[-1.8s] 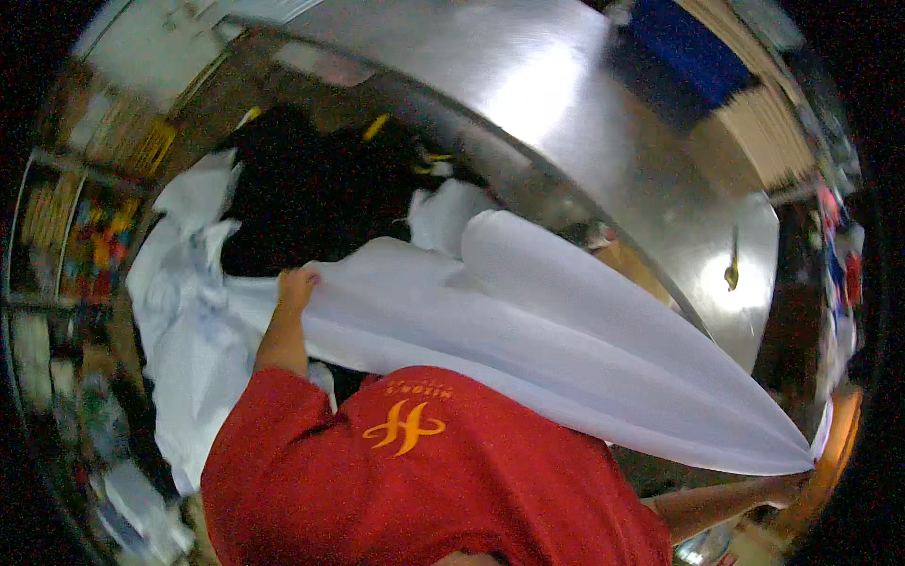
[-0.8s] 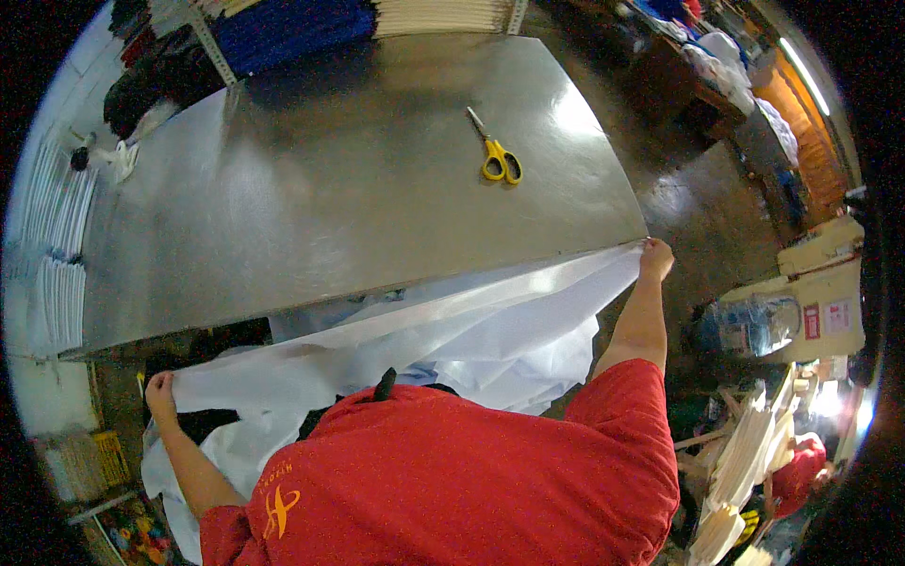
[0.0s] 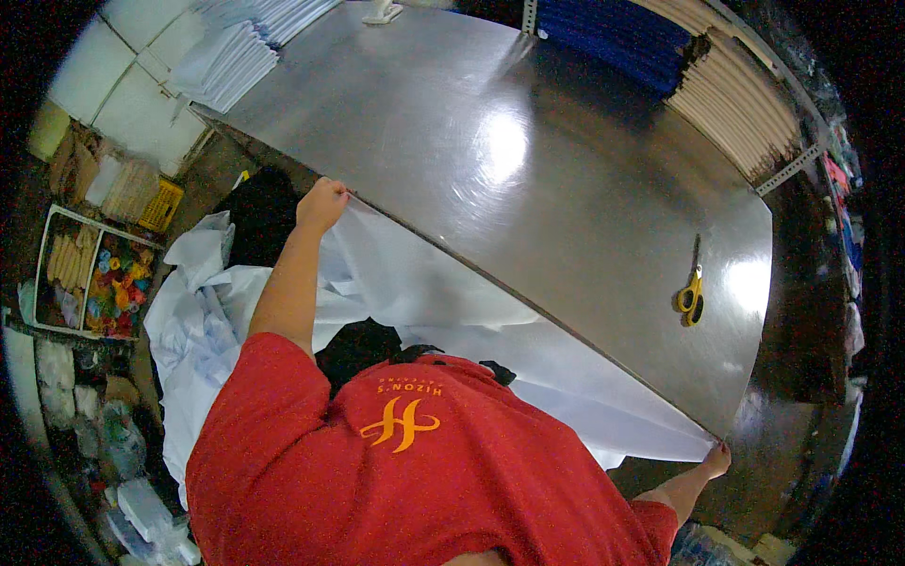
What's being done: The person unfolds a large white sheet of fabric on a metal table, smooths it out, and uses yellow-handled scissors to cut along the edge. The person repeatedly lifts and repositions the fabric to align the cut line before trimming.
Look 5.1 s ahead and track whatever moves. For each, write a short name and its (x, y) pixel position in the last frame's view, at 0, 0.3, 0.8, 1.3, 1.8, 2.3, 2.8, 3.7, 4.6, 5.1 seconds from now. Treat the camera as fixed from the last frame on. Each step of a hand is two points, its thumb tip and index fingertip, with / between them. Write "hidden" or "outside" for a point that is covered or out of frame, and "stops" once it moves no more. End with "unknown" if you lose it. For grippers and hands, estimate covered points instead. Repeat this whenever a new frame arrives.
large white fabric sheet: (488, 325) (486, 325) (546, 358) (511, 353) (337, 307) (379, 369) (432, 384) (525, 358) (544, 371) (496, 354)
left hand: (349, 192)/(342, 189) (347, 195)/(339, 195) (335, 194)/(329, 189) (349, 216)/(347, 212) (391, 344)/(390, 337) (316, 324)/(319, 315) (266, 236)/(268, 228) (326, 204)/(324, 199) (330, 196)/(326, 192) (390, 287)/(387, 279)
right hand: (722, 441)/(723, 443) (723, 441)/(724, 443) (717, 436)/(719, 436) (708, 447)/(712, 445) (401, 348)/(399, 336) (701, 464)/(717, 440) (730, 494)/(734, 488) (716, 436)/(719, 436) (717, 435)/(721, 435) (647, 405)/(648, 403)

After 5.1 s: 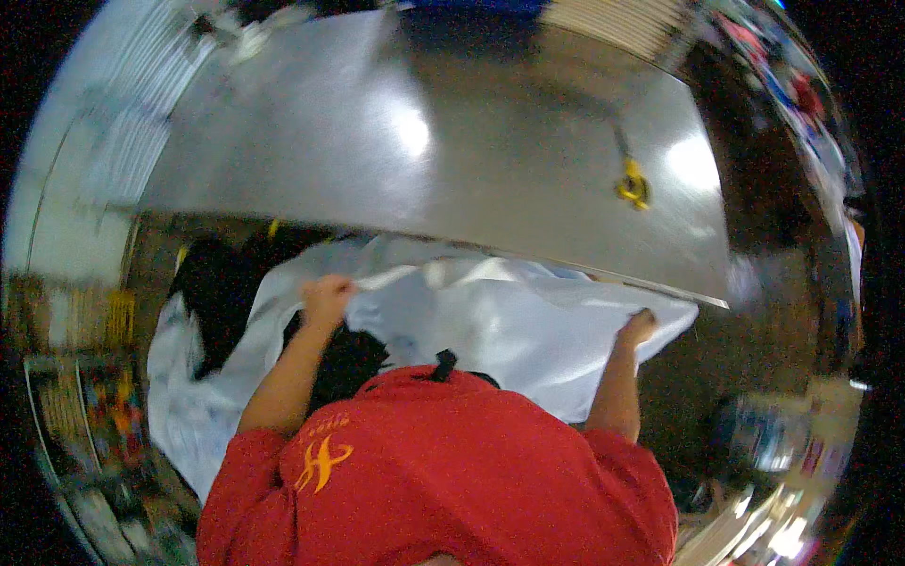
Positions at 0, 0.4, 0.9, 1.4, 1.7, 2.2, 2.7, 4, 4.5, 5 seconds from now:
large white fabric sheet: (474, 311) (303, 313) (305, 373) (385, 365) (513, 336) (527, 311) (486, 300) (391, 320) (229, 386) (205, 440)
left hand: (349, 289)/(343, 283) (358, 344)/(355, 335) (251, 400)/(250, 389) (232, 333)/(234, 322) (435, 304)/(447, 293) (243, 312)/(237, 297) (265, 237)/(259, 231) (167, 274)/(166, 274) (139, 341)/(138, 335) (177, 412)/(169, 413)
right hand: (640, 305)/(641, 303) (368, 344)/(358, 328) (509, 256)/(506, 235) (765, 340)/(772, 332) (720, 324)/(723, 321) (723, 314)/(725, 315) (721, 315)/(726, 314) (574, 415)/(578, 411) (234, 307)/(218, 291) (138, 399)/(133, 396)

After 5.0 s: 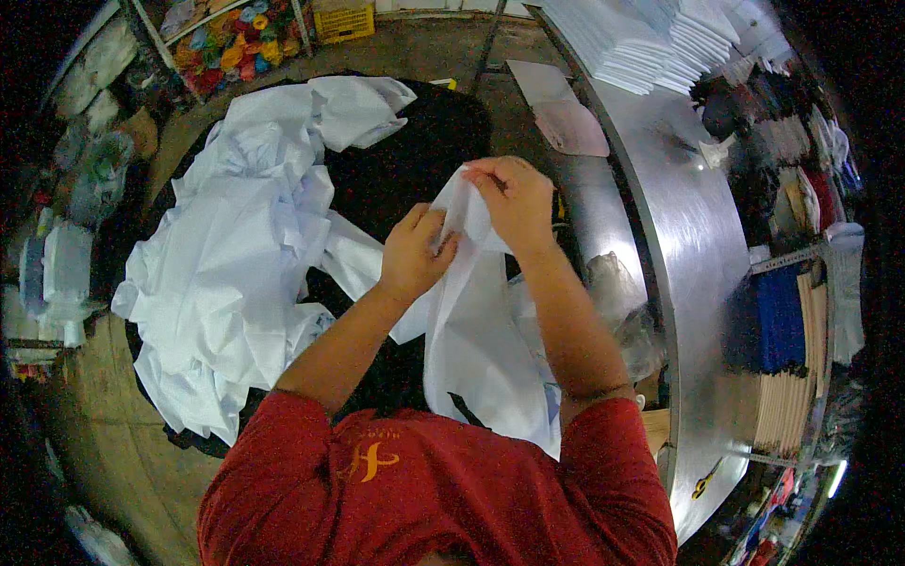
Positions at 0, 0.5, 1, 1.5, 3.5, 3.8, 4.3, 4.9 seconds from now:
large white fabric sheet: (474, 318) (554, 266) (604, 312) (644, 362) (621, 494) (719, 500) (798, 406) (717, 338)
left hand: (453, 235)/(444, 220) (499, 297)/(499, 286) (416, 267)/(416, 262) (431, 247)/(433, 244) (563, 258)/(566, 251) (689, 200)/(689, 199) unknown
right hand: (478, 174)/(479, 163) (801, 188)/(806, 189) (833, 311)/(830, 302) (841, 399)/(843, 395) unknown

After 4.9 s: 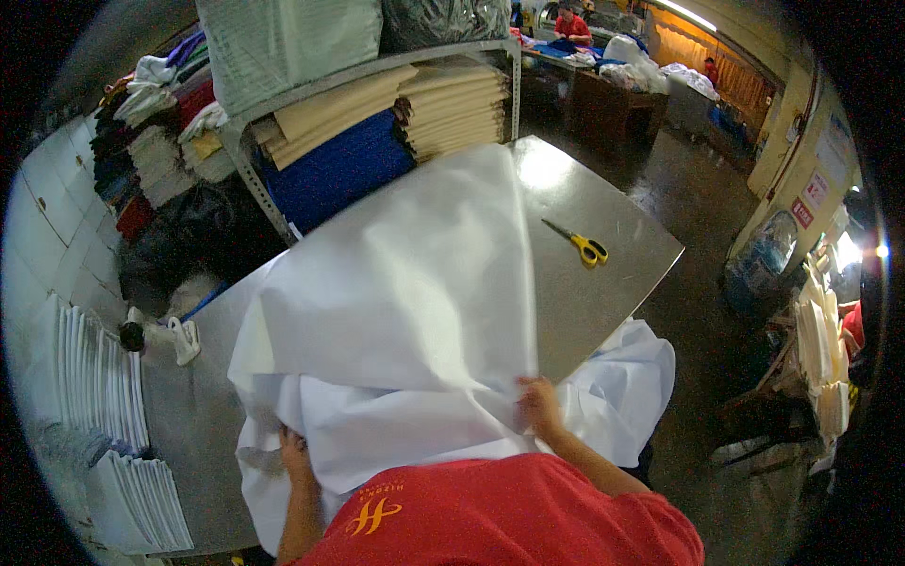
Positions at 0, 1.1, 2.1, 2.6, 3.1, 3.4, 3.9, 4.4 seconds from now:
large white fabric sheet: (403, 325) (400, 320) (399, 339) (392, 339) (416, 303) (419, 288) (418, 283) (414, 274)
left hand: (296, 435)/(291, 423) (190, 424)/(187, 424) (182, 439)/(179, 438) (173, 467)/(167, 466) (478, 307)/(484, 283) (527, 278)/(518, 253) (517, 269)/(508, 246) (497, 211)/(480, 198)
right hand: (532, 392)/(529, 380) (605, 297)/(605, 296) (540, 323)/(533, 296) (515, 344)/(518, 310) (510, 344)/(519, 309) (509, 347)/(518, 312) (517, 324)/(530, 290) (516, 328)/(529, 295)

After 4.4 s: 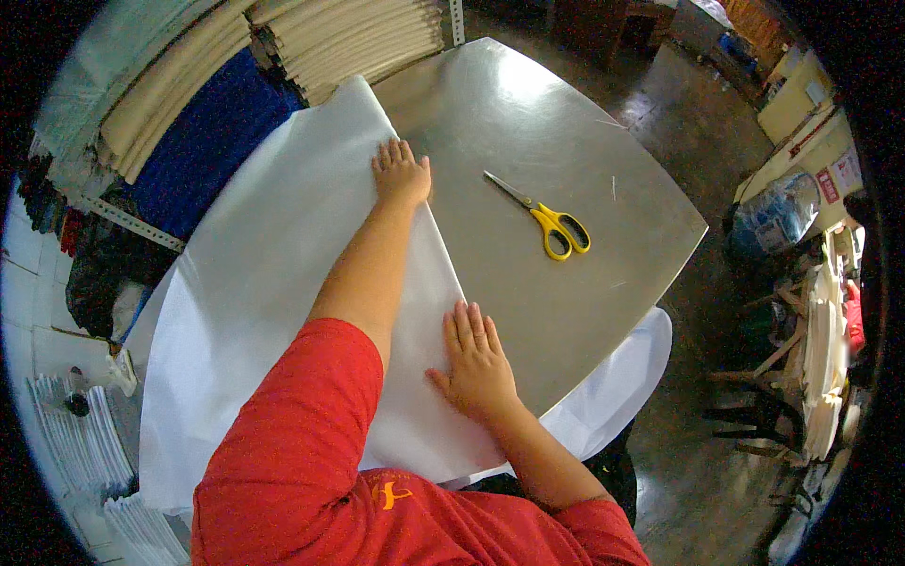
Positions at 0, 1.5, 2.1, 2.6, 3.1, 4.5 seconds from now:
large white fabric sheet: (290, 290) (293, 239) (383, 274) (361, 311) (387, 325) (397, 316)
left hand: (422, 157)/(400, 139) (412, 100)/(384, 88) (385, 82)/(362, 73) (420, 184)/(413, 157) (413, 170)/(405, 143) (408, 163)/(400, 138)
right hand: (431, 366)/(453, 312) (392, 214)/(410, 173) unknown

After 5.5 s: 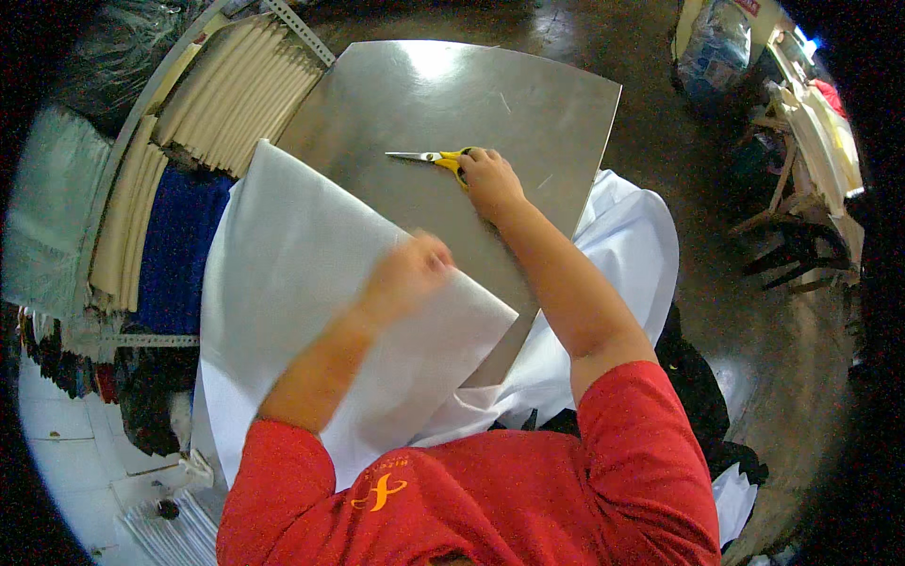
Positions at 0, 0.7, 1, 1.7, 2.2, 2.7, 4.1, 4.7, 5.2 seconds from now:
large white fabric sheet: (332, 283) (325, 356) (325, 362) (340, 379) (337, 379) (340, 387) stops
yellow-handled scissors: (445, 158) (563, 387) (549, 357) (532, 355) (538, 367) (533, 383) (517, 389) (496, 375) (487, 347)
left hand: (439, 266)/(433, 257) (463, 318)/(459, 316) (471, 332)/(464, 327) (488, 337)/(482, 341) (488, 349)/(487, 349) (488, 366)/(484, 369) (472, 363)/(469, 361) (466, 367)/(468, 365) (483, 385)/(475, 386)
right hand: (466, 172)/(461, 157) (588, 399)/(549, 397) (570, 362)/(537, 375) (550, 356)/(522, 374) (554, 372)/(539, 380) (550, 397)/(533, 395) (532, 410)/(516, 399) (511, 394)/(498, 382) (499, 362)/(487, 358)

